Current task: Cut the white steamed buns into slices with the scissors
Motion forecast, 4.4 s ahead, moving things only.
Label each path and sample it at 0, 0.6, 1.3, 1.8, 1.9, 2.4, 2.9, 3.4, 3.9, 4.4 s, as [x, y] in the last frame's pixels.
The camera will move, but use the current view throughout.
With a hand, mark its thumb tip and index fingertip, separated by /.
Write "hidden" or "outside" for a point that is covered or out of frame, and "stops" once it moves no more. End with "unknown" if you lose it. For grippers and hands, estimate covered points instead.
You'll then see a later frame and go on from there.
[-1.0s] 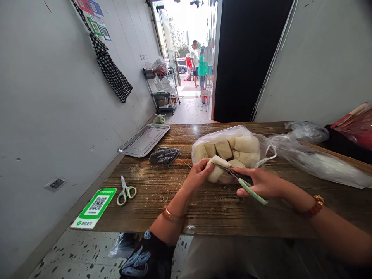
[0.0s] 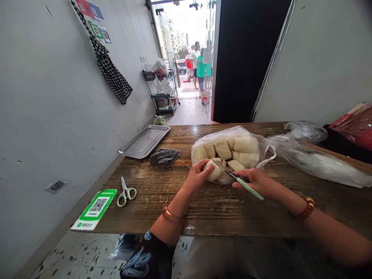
large green-handled scissors: [237, 179] [246, 179] [243, 182] [241, 181] [241, 181] [241, 180] [242, 182] [240, 181] [241, 182] [237, 181]
left hand: [215, 166]/[215, 164] [208, 163]/[210, 157] [212, 166]/[211, 156] [212, 166]/[211, 156] [212, 166]/[210, 156] [208, 163]/[213, 159] [211, 166]/[217, 162] [215, 168]/[219, 165] [212, 165]/[217, 162] [216, 167]/[219, 164]
right hand: [232, 184]/[229, 183] [242, 192]/[236, 170] [240, 200]/[231, 172] [238, 199]/[229, 174] [237, 197]/[230, 176] [238, 189]/[233, 176] [239, 199]/[230, 173] [235, 191]/[229, 177] [237, 195]/[232, 174] [232, 195]/[226, 173]

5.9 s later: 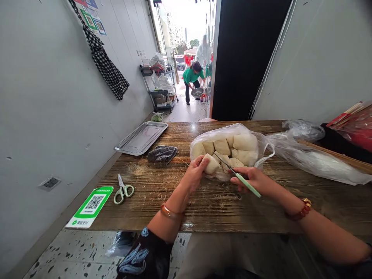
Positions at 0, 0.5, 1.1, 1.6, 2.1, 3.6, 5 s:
large green-handled scissors: [236, 174] [243, 179] [239, 181] [237, 181] [241, 177] [239, 179] [235, 177]
left hand: [210, 159]/[214, 159] [208, 159]/[209, 153] [210, 162]/[207, 150] [212, 163]/[208, 152] [206, 157]/[212, 157] [210, 160]/[212, 159] [215, 165]/[212, 163]
right hand: [230, 181]/[228, 182] [239, 193]/[235, 171] [235, 199]/[229, 174] [233, 197]/[227, 176] [235, 186]/[230, 182] [234, 186]/[229, 179] [231, 188]/[226, 173]

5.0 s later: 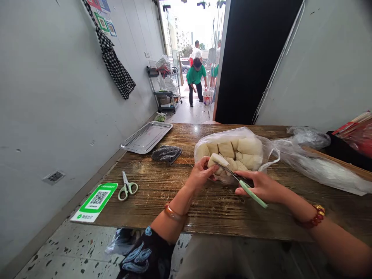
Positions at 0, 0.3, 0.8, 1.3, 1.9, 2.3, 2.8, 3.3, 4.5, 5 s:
white steamed bun: [217, 164] [217, 164] [219, 165] [219, 166] [214, 163] [210, 159] [211, 159] [213, 161] stops
left hand: [220, 166]/[216, 165] [216, 164]/[219, 165] [218, 164]/[221, 167] [220, 167]/[219, 172] [216, 163]/[215, 162] [208, 157]/[212, 155] [210, 160]/[210, 156] [214, 163]/[211, 159] [213, 162]/[213, 164] [211, 160]/[213, 164]
right hand: [236, 191]/[230, 175] [237, 188]/[234, 177] [240, 195]/[234, 176] [234, 189]/[231, 175] [237, 184]/[234, 173] [242, 190]/[238, 173] [242, 199]/[236, 176] [240, 199]/[233, 177] [238, 195]/[233, 173] [238, 188]/[233, 176]

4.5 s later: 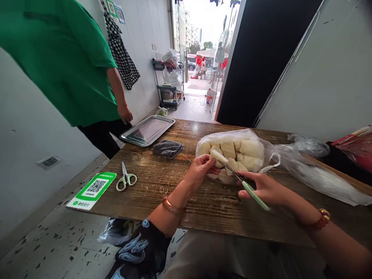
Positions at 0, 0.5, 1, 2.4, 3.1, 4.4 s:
large green-handled scissors: [242, 181] [244, 180] [245, 181] [240, 182] [236, 178] [281, 194]
white steamed bun: [218, 159] [216, 159] [217, 160] [218, 163] [218, 165] [226, 155]
left hand: [216, 160]/[215, 162] [214, 158]/[215, 162] [216, 161]/[215, 163] [218, 161]/[217, 165] [219, 163]/[216, 166] [216, 154]/[215, 148]
right hand: [237, 194]/[233, 173] [237, 188]/[233, 176] [240, 193]/[235, 176] [235, 193]/[229, 178] [229, 185]/[228, 185] [279, 191]/[261, 184]

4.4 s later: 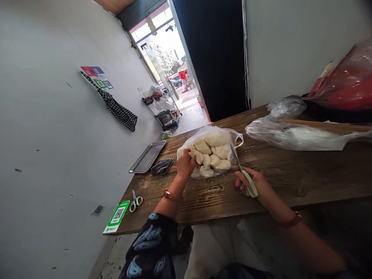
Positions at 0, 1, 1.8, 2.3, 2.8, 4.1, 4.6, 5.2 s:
large green-handled scissors: [243, 172] [243, 173] [243, 173] [242, 173] [221, 169] [201, 159] [217, 168] [215, 170]
white steamed bun: hidden [181, 152] [186, 152] [171, 161] [176, 162] [183, 164] [177, 167] [180, 168]
left hand: [194, 158]/[192, 154] [182, 163]/[188, 154] [183, 156]/[183, 149] [165, 160]/[170, 157] [174, 162]/[182, 159] [193, 171]/[193, 163] [184, 169]/[187, 159] [187, 170]/[189, 160]
right hand: [233, 171]/[231, 169] [235, 172]/[232, 170] [234, 173]/[232, 170] [234, 174]/[233, 170] [215, 177]/[217, 164] [194, 168]/[197, 153] [216, 179]/[210, 159] [218, 184]/[208, 162]

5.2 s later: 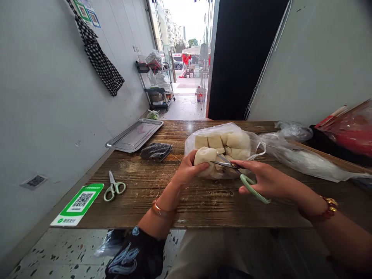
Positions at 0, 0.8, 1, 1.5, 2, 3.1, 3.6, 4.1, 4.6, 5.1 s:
large green-handled scissors: [239, 173] [242, 174] [241, 175] [237, 173] [239, 174] [235, 171] [232, 170] [227, 167] [231, 163] [238, 169]
left hand: [210, 165]/[208, 153] [207, 161]/[209, 154] [207, 161]/[209, 154] [210, 163]/[211, 156] [208, 162]/[210, 156] [209, 161]/[211, 159] [206, 159]/[211, 157] [205, 158]/[209, 159] [197, 153]/[203, 154] [201, 158]/[200, 149]
right hand: [240, 190]/[229, 162] [240, 186]/[231, 168] [241, 192]/[230, 165] [236, 190]/[226, 165] [236, 183]/[230, 169] [231, 181]/[225, 168] [230, 184]/[223, 163] [222, 176]/[219, 166] [225, 171]/[222, 164] [236, 184]/[228, 160]

